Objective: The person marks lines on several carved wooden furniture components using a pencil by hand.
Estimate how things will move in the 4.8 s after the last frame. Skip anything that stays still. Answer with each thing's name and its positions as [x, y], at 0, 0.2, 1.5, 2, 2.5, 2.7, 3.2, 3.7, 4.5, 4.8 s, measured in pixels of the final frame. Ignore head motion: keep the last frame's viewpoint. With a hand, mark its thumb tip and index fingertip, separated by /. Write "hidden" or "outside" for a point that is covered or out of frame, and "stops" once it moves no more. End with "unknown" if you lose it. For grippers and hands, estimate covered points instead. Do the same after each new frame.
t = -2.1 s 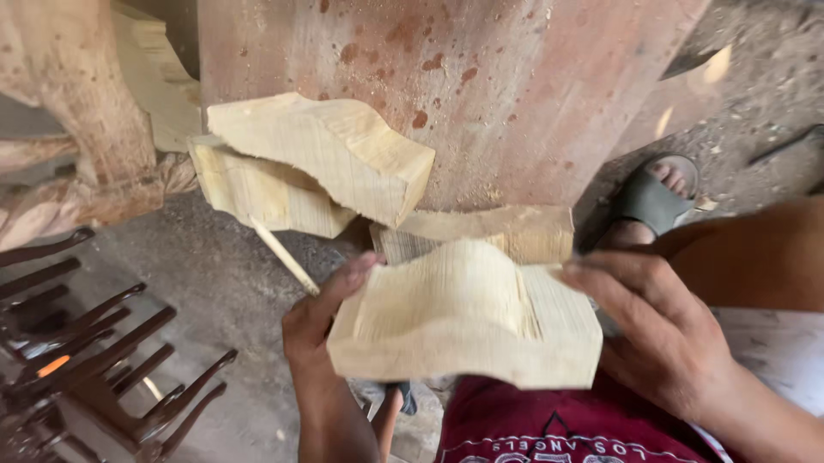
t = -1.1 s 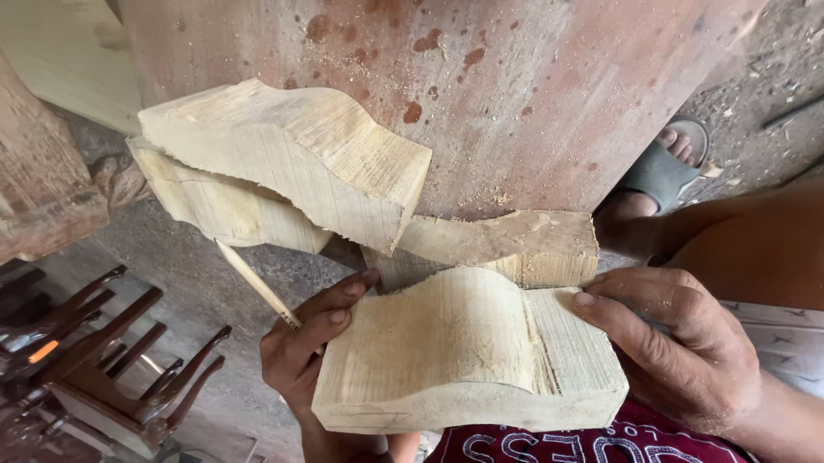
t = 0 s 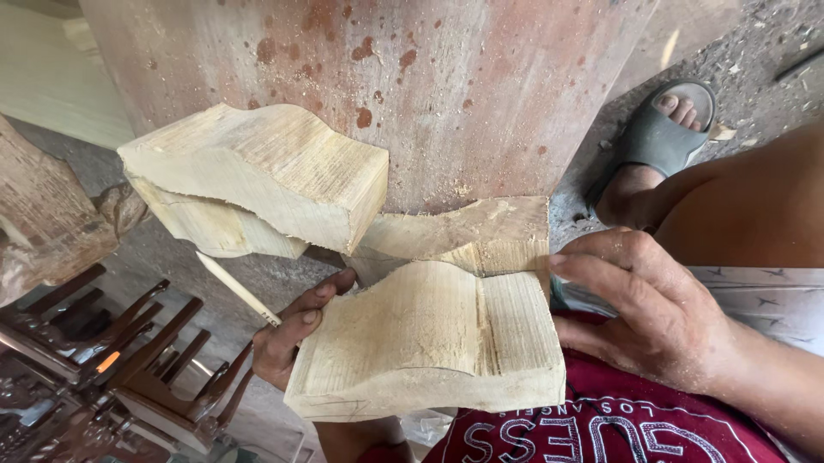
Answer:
pale wooden pencil: [239, 289] [245, 284] [446, 407] [473, 390] [341, 364] [367, 373] [361, 351] [300, 315] [373, 355] [396, 376]
curved wooden block with pencil lines on its side: [427, 345] [440, 339] [478, 304] [478, 309] [463, 325] [440, 320] [450, 304] [440, 314] [483, 110] [483, 110]
curved wooden block with pencil-marked face: [457, 237] [457, 237] [457, 237] [457, 237] [457, 237] [457, 237] [457, 237] [457, 237] [457, 237] [452, 266]
left hand: [310, 339]/[317, 311] [328, 330]/[330, 311] [468, 451]/[456, 412] [501, 378]/[471, 374] [339, 365]/[334, 357] [362, 378]/[354, 362] [376, 358]/[365, 346] [303, 318]/[312, 301] [367, 348]/[358, 351] [403, 374]/[398, 356]
right hand: [543, 332]/[565, 258] [551, 328]/[546, 270] [559, 312]/[565, 290] [555, 313]/[557, 301] [535, 331]/[532, 331] [536, 330]/[521, 330] [538, 330]/[535, 320] [529, 330]/[510, 328] [571, 147]/[589, 45] [514, 307]/[509, 264]

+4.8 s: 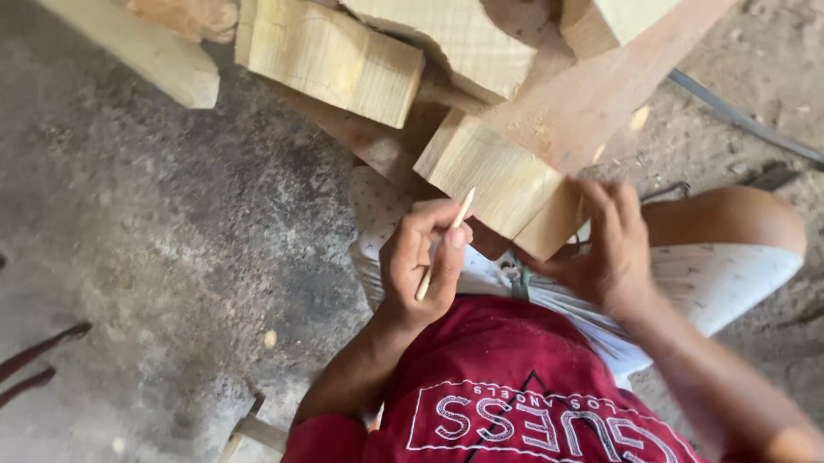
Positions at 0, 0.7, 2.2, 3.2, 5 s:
pale wooden pencil: [445, 243] [487, 269] [481, 203] [473, 246] [532, 152]
curved wooden block with pencil-marked face: [500, 184] [513, 174] [479, 191] [468, 180] [512, 134]
left hand: [456, 241]/[457, 222] [511, 243]/[498, 242] [482, 167]/[478, 202] [498, 217]/[466, 244] [562, 185]/[560, 132]
right hand: [523, 245]/[575, 166] [517, 245]/[590, 176] [516, 267]/[539, 208] [511, 265]/[532, 206] outside

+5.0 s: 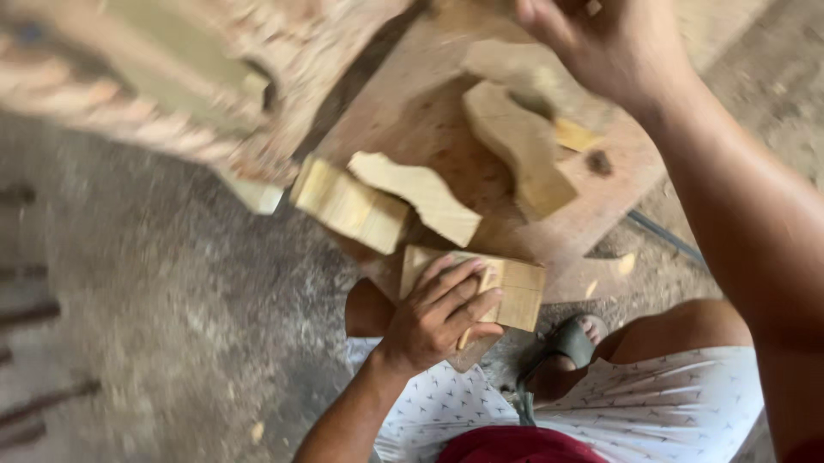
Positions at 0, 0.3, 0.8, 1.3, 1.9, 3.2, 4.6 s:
pale wooden pencil: [474, 309] [317, 226] [392, 124] [355, 160] [359, 163] [425, 148] [455, 341]
curved wooden block with pencil lines on its side: [518, 148] [518, 148] [542, 143] [521, 146] [524, 153] [490, 178] [494, 178]
wavy wooden block with rough edge: [415, 195] [415, 195] [439, 161] [403, 140] stops
left hand: [497, 337]/[492, 298] [364, 246]/[356, 214] [411, 173]/[423, 123] [394, 191]/[383, 171] [399, 174]/[392, 140] [458, 214]/[467, 139] [490, 353]/[467, 306]
right hand: [514, 43]/[543, 44] [516, 197]/[549, 168] [567, 206]/[604, 153] [555, 218]/[583, 168] [554, 223]/[558, 209] [626, 174]/[657, 108] unknown

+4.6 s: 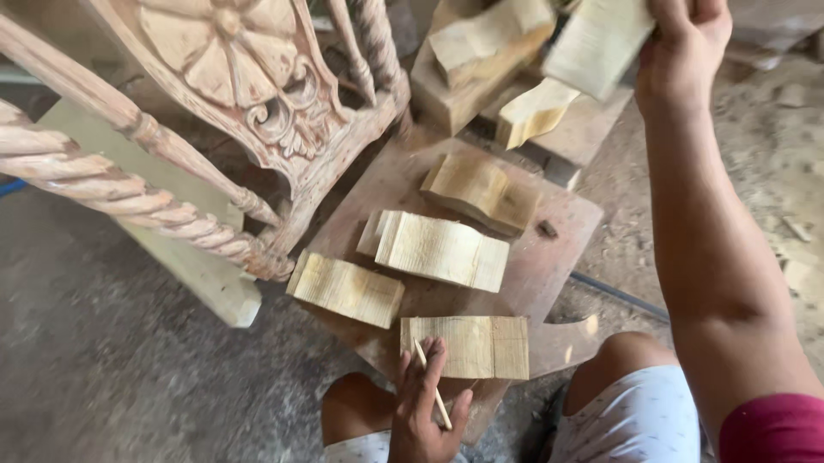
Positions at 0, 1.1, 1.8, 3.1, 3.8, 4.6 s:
pale wooden pencil: [433, 383] [502, 366] [504, 267] hidden [403, 250] [363, 313]
thick pale curved wooden block: hidden [546, 279] [578, 232] [437, 182] [534, 258] [416, 334]
left hand: [465, 392]/[437, 346] [544, 375]/[524, 310] [542, 268]/[533, 243] [387, 189]/[446, 158] [451, 295]/[432, 238] [400, 372]/[380, 304]

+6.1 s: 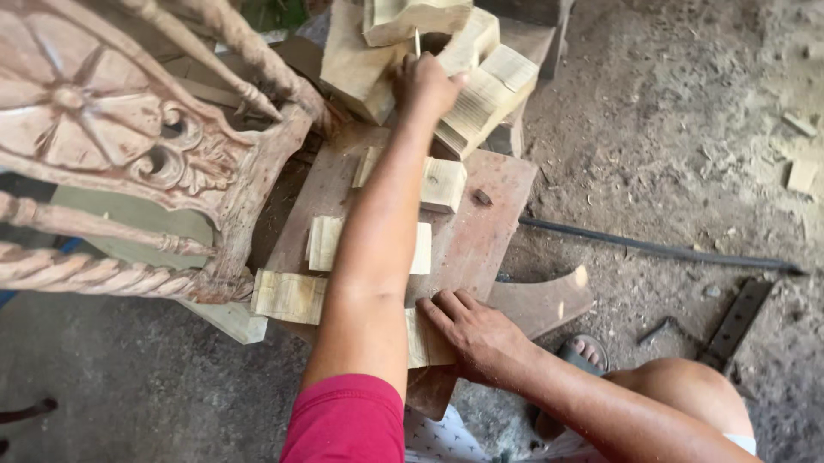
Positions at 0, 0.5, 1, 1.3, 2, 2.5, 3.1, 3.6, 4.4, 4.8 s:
pale wooden pencil: [417, 46] [358, 76] [356, 237] [356, 317] [379, 318] [315, 348] [329, 348] [330, 343] stops
curved wooden block with pencil-marked face: [431, 337] [405, 336] [465, 329] [478, 315] [515, 278] [395, 336] [416, 339] [427, 341] [432, 337] [441, 342]
pale humped wooden block: [416, 18] [423, 63] [341, 247] [407, 334] [436, 340] [424, 311] stops
left hand: [463, 73]/[435, 63] [410, 123]/[381, 84] [290, 286]/[332, 260] [382, 369]/[364, 321] [419, 385]/[387, 318] [370, 374]/[332, 329] [380, 370]/[345, 332] [389, 373]/[352, 334] [388, 368]/[353, 329] [375, 373]/[351, 335]
right hand: [447, 360]/[426, 296] [450, 356]/[421, 295] [506, 363]/[477, 286] [593, 331]/[580, 252] [536, 316]/[524, 262] [447, 359]/[433, 309] [477, 359]/[453, 300] [502, 361]/[474, 303] [505, 351]/[498, 339] [515, 353]/[508, 346]

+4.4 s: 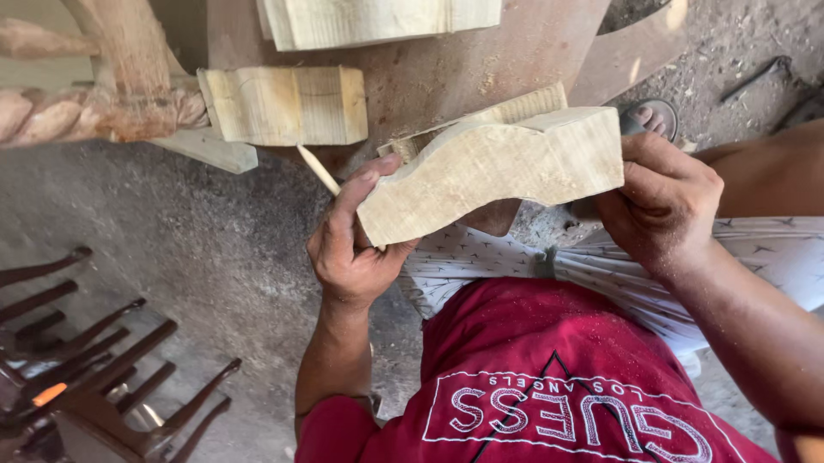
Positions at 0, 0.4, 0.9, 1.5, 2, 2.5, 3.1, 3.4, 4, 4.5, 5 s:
pale wooden pencil: [335, 190] [337, 191] [356, 143] [359, 178] [337, 197] [438, 283] [311, 207] [320, 230] [329, 223] [455, 289] [373, 283]
curved wooden block with pencil-marked face: [492, 170] [505, 174] [534, 164] [534, 142] [473, 176] [487, 176] [458, 189] [463, 205] [474, 205] [486, 213] [515, 185]
left hand: [432, 221]/[371, 172] [409, 228]/[366, 179] [410, 209]/[375, 167] [401, 203]/[375, 181] [379, 205]/[362, 189] [461, 312]/[450, 272] [389, 247]/[312, 194] [398, 251]/[336, 216] [402, 255]/[342, 211] [486, 277]/[465, 255] [404, 261]/[384, 253]
right hand: [592, 176]/[589, 162] [608, 179]/[602, 169] [611, 178]/[623, 155] [623, 179]/[653, 127] [517, 199]/[512, 152] [552, 232]/[524, 138] [539, 218]/[520, 138] [593, 207]/[518, 135] [602, 212]/[533, 145] [588, 233]/[532, 157] [612, 229]/[550, 160]

